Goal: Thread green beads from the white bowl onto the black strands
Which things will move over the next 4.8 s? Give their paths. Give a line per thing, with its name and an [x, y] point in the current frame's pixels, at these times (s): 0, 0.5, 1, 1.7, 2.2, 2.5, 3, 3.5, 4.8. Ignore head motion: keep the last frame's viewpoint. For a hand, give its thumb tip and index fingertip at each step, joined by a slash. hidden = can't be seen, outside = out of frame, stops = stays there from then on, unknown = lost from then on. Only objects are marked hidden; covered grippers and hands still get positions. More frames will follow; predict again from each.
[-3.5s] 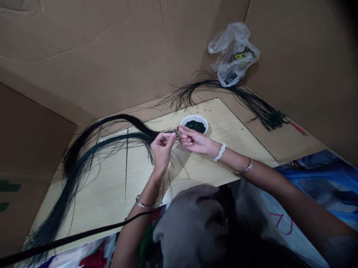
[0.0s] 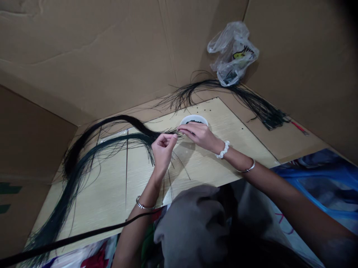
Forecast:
right hand: [182, 132]/[176, 131] [180, 132]/[178, 131] [181, 137]/[179, 135] stops

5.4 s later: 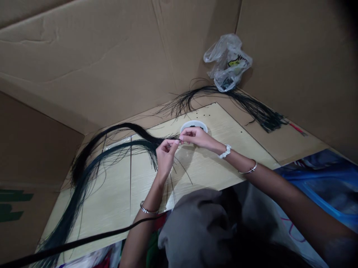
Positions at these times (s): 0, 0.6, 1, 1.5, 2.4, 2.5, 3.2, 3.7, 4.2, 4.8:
left hand: [179, 141]/[178, 143] [176, 142]/[175, 143] [174, 141]/[175, 143] [174, 138]/[178, 140] [175, 144]/[177, 141] [176, 143]/[177, 141] [180, 137]/[178, 143] [179, 137]/[177, 142] [184, 135]/[183, 139] [183, 134]/[181, 138]
right hand: [179, 139]/[180, 141] [179, 136]/[182, 140] [181, 133]/[182, 137] stops

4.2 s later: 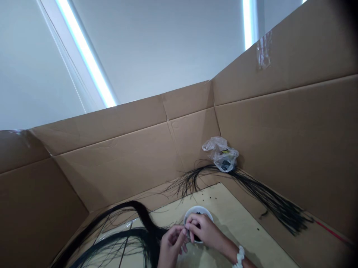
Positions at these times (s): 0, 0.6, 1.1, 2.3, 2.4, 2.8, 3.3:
right hand: [184, 223]/[186, 230] [185, 225]/[186, 231] [189, 224]/[189, 229] [196, 214]/[195, 217] [199, 220]/[197, 221] [198, 223]/[198, 227] [189, 220]/[189, 225]

